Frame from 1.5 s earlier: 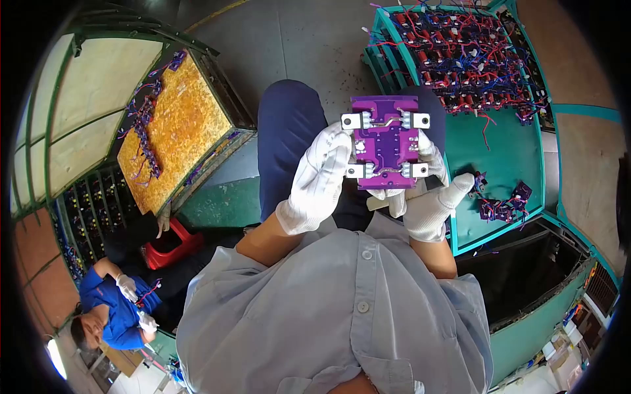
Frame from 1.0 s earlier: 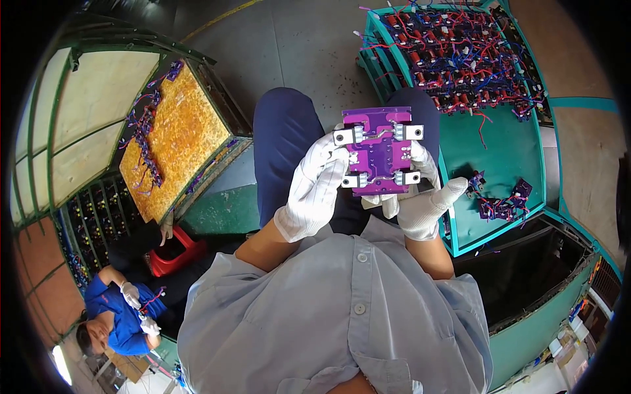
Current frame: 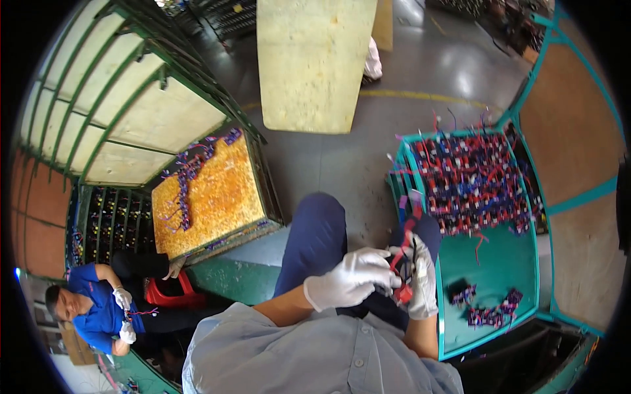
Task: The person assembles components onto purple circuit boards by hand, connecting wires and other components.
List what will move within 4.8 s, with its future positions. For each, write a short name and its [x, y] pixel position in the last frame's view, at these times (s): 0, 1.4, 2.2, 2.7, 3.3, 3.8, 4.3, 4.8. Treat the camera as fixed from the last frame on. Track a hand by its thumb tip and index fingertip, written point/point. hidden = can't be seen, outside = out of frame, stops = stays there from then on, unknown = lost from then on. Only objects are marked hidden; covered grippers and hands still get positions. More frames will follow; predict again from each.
purple circuit board with wires: [400, 276] [396, 285] [501, 247] [502, 241] [500, 232] [512, 232] stops
purple circuit board with wires: [462, 294] [462, 294] [462, 294] [462, 294] [462, 294] [462, 294] [457, 280] [382, 285]
left hand: [375, 285]/[392, 282] [381, 277]/[395, 276] [393, 246]/[401, 234] [401, 245]/[409, 236] [406, 241]/[413, 232] [409, 245]/[419, 237] [402, 277]/[422, 246] [385, 298]/[381, 244]
right hand: [423, 254]/[409, 235] [411, 272]/[404, 270] [507, 244]/[503, 245] [509, 237]/[507, 239] [503, 226]/[508, 228] [464, 301]/[469, 299] [480, 287]/[472, 293] [421, 264]/[416, 272]

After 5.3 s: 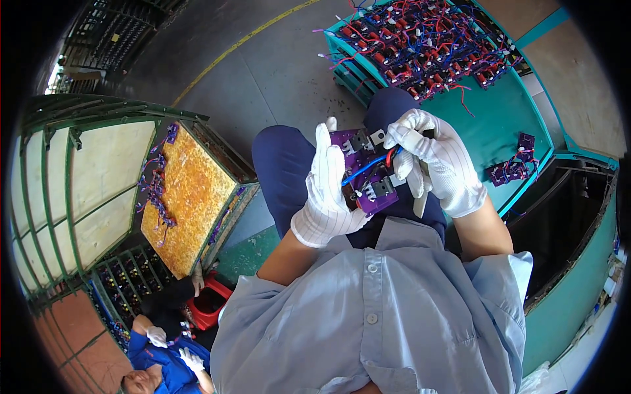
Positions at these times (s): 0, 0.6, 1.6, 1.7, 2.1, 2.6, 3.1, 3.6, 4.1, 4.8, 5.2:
purple circuit board with wires: [363, 172] [345, 169] [368, 175] [341, 135] [355, 184] [320, 134] [349, 167] [353, 165] [373, 151] [394, 208] [361, 152]
flat metal hand tool: [421, 197] hidden [389, 198] [386, 180] [375, 178] [363, 177] hidden hidden hidden hidden hidden
left hand: [378, 187]/[332, 133] [319, 177]/[331, 146] [361, 167]/[360, 136] [351, 161]/[330, 101] [362, 145]/[374, 164] [309, 138]/[290, 107] [363, 173]/[362, 174] [353, 152]/[360, 144] [338, 129]/[376, 128] [393, 187]/[412, 189] [330, 131]/[335, 109]
right hand: [392, 125]/[394, 138] [362, 130]/[363, 135] [375, 129]/[358, 120] [376, 131]/[357, 112] [360, 169]/[337, 166] [354, 125]/[344, 116] [365, 154]/[344, 139] [355, 173]/[335, 158] [410, 125]/[415, 94] [345, 138]/[313, 122] [366, 167]/[375, 99]

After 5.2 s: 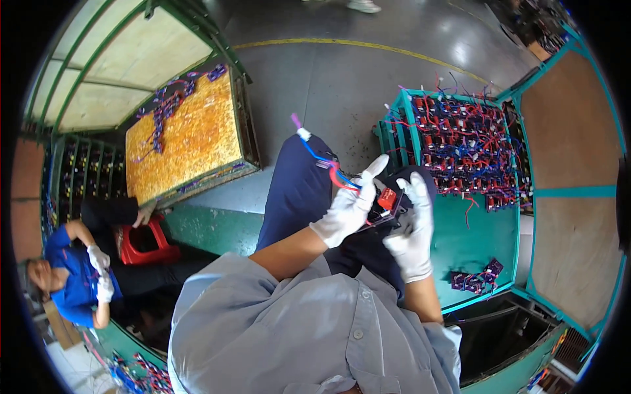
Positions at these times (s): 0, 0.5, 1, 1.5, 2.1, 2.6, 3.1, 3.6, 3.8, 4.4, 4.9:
purple circuit board with wires: [380, 207] [387, 220] [396, 221] [405, 222] [383, 219] [390, 223] [386, 229] [384, 218] [382, 209] [392, 198] [393, 199]
flat metal hand tool: hidden [393, 247] [376, 252] [375, 247] hidden hidden hidden hidden hidden hidden hidden
left hand: [371, 177]/[380, 161] [349, 171]/[368, 182] [393, 220]/[384, 223] [372, 236]/[375, 153] [366, 224]/[384, 202] [353, 195]/[366, 192] [369, 205]/[376, 197] [367, 183]/[365, 201] [364, 182]/[365, 184] [381, 222]/[380, 184] [382, 221]/[381, 185]
right hand: [384, 223]/[420, 176] [397, 214]/[406, 189] [395, 216]/[387, 197] [460, 217]/[416, 178] [422, 253]/[422, 187] [385, 219]/[412, 207] [377, 229]/[411, 203] [425, 205]/[413, 192] [368, 245]/[401, 191] [384, 232]/[418, 195] [386, 233]/[417, 194]

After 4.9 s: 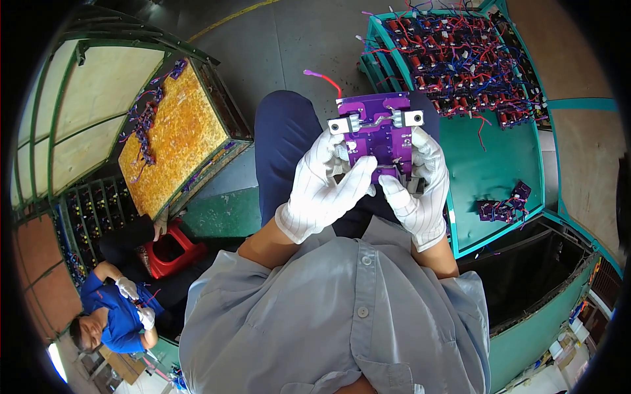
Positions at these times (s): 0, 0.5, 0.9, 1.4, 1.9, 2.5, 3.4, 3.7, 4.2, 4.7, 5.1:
purple circuit board with wires: [378, 136] [379, 138] [382, 141] [377, 145] [367, 157] [340, 173] [337, 175] [350, 174] [339, 184] [333, 191] [330, 185]
flat metal hand tool: hidden hidden hidden hidden [377, 212] [425, 172] [407, 192] [408, 166] [375, 170] [364, 174] [372, 168]
left hand: [371, 165]/[360, 123] [354, 149]/[360, 132] [343, 148]/[353, 131] [317, 154]/[331, 137] [356, 139]/[318, 81] [333, 186]/[338, 139] [334, 191]/[335, 131] [349, 187]/[350, 134] [347, 207]/[348, 148] [335, 211]/[338, 158] [329, 203]/[339, 144]
right hand: [380, 179]/[407, 124] [409, 161]/[398, 126] [419, 166]/[401, 132] [448, 163]/[400, 130] [412, 166]/[384, 138] [416, 152]/[432, 108] [406, 156]/[392, 146] [407, 151]/[401, 129] [373, 176]/[376, 138] [370, 187]/[372, 152] [372, 173]/[375, 121]

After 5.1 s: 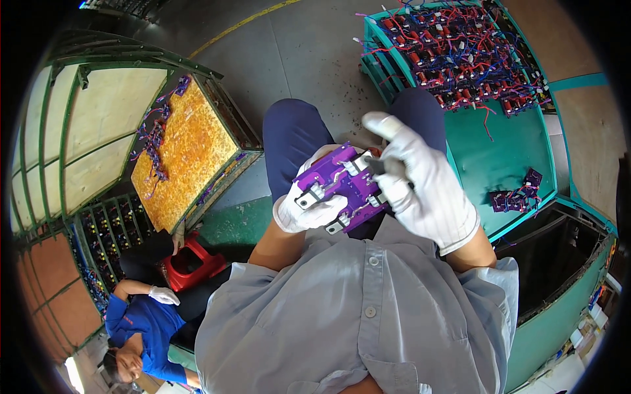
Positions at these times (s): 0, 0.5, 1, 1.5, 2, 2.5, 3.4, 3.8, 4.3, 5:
purple circuit board with wires: [342, 188] [341, 190] [350, 168] [358, 161] [350, 159] [357, 156] [473, 134] [477, 129] [493, 119] [494, 117]
flat metal hand tool: [381, 168] [393, 160] [402, 154] [416, 163] [403, 166] [413, 162] hidden hidden hidden [468, 143]
left hand: [342, 206]/[347, 148] [337, 204]/[350, 149] [274, 139]/[368, 127] [292, 122]/[379, 122] [307, 113]/[376, 122] [320, 111]/[383, 121] [486, 183]/[496, 170] [459, 162]/[464, 159] [463, 162]/[467, 157] [461, 162]/[466, 154]
right hand: [381, 173]/[380, 122] [392, 131]/[384, 113] [413, 140]/[392, 131] [415, 172]/[408, 124] [397, 176]/[396, 129] [404, 173]/[401, 130] [470, 177]/[481, 173] [469, 145]/[476, 138] [495, 125]/[494, 131] [492, 127]/[489, 124]

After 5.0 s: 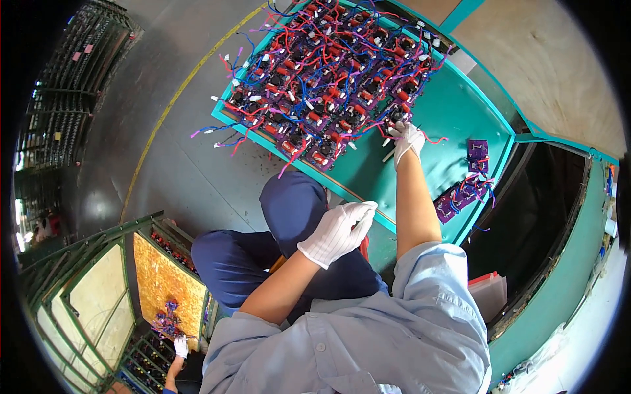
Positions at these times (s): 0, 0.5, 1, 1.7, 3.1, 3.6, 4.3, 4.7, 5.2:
purple circuit board with wires: [450, 204] [450, 204] hidden hidden [274, 324] [255, 312] [263, 291] [259, 298] [296, 284]
flat metal hand tool: [389, 155] hidden hidden hidden [286, 308] [273, 310] hidden hidden hidden
left hand: [369, 218]/[371, 206] [370, 217]/[371, 210] [374, 249]/[375, 244] [357, 284]/[356, 278] [284, 312]/[236, 307] [232, 307]/[247, 280] [269, 306]/[244, 287] [248, 301]/[257, 268] [287, 273]/[295, 257]
right hand: [406, 119]/[401, 119] [398, 133]/[401, 129] [437, 194]/[440, 186] [351, 170]/[349, 157] [260, 313]/[278, 310] [261, 306]/[262, 306] [254, 278]/[267, 278] [266, 300]/[275, 293] [280, 278]/[291, 272]

